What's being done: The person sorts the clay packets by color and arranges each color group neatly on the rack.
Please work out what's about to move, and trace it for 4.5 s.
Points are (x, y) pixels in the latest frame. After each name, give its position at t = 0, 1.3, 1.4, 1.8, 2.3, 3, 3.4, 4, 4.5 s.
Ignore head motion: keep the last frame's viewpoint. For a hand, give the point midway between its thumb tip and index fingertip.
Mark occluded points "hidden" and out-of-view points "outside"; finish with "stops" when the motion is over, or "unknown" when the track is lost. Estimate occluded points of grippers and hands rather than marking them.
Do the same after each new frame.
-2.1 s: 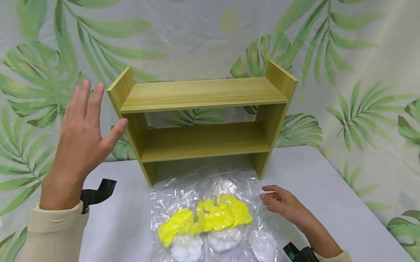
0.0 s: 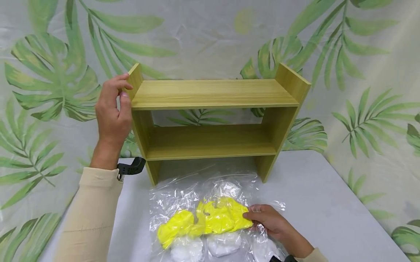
yellow clay packet in clear zip bag: (237, 213) (244, 215) (244, 215) (250, 212) (255, 211) (260, 202) (264, 189) (271, 168) (270, 134)
right hand: (247, 215) (250, 211) (251, 211) (260, 206) (263, 205) (271, 198) unknown

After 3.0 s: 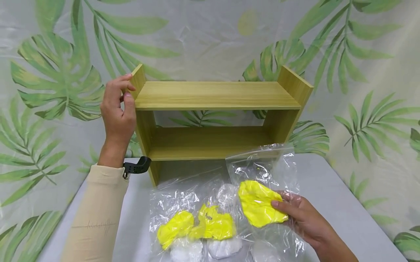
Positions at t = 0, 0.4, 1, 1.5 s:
yellow clay packet in clear zip bag: (261, 204) (265, 191) (272, 170) (272, 136)
left hand: (134, 92) (134, 92) (132, 86) (132, 83)

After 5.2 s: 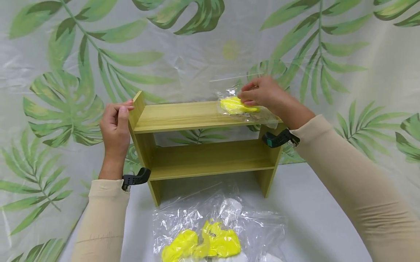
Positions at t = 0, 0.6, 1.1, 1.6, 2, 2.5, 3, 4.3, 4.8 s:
right hand: (242, 94) (251, 95) (255, 94) (260, 104) (256, 129) (248, 165) (247, 186) (242, 209) (239, 214)

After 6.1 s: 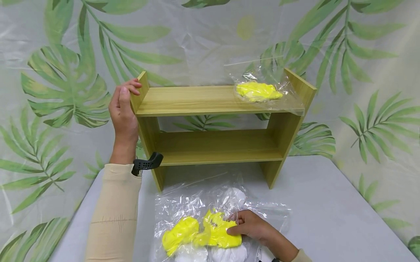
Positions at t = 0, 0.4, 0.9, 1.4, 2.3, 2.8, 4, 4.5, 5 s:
ragged yellow clay packet in clear zip bag: (221, 231) (222, 231) (224, 229) (229, 220) (236, 212) (234, 207) (247, 197) (251, 163) (240, 113)
right hand: (231, 227) (229, 227) (228, 222) (234, 212) (243, 204) (243, 200) (264, 187) (274, 154) (265, 107)

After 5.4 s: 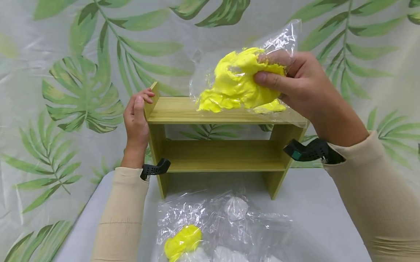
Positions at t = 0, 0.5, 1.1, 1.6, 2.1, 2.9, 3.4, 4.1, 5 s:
ragged yellow clay packet in clear zip bag: hidden (231, 81) (234, 93) (243, 99) (244, 104) stops

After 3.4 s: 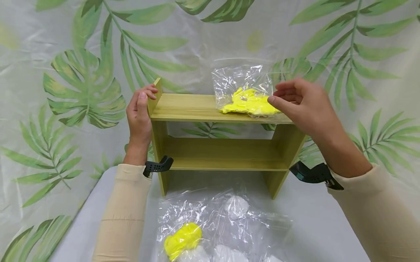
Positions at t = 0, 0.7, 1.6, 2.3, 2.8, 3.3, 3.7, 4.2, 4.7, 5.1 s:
right hand: (274, 96) (261, 142) (237, 200) (223, 218) (215, 228) (213, 231) (209, 230) (200, 229) (200, 233) (204, 230)

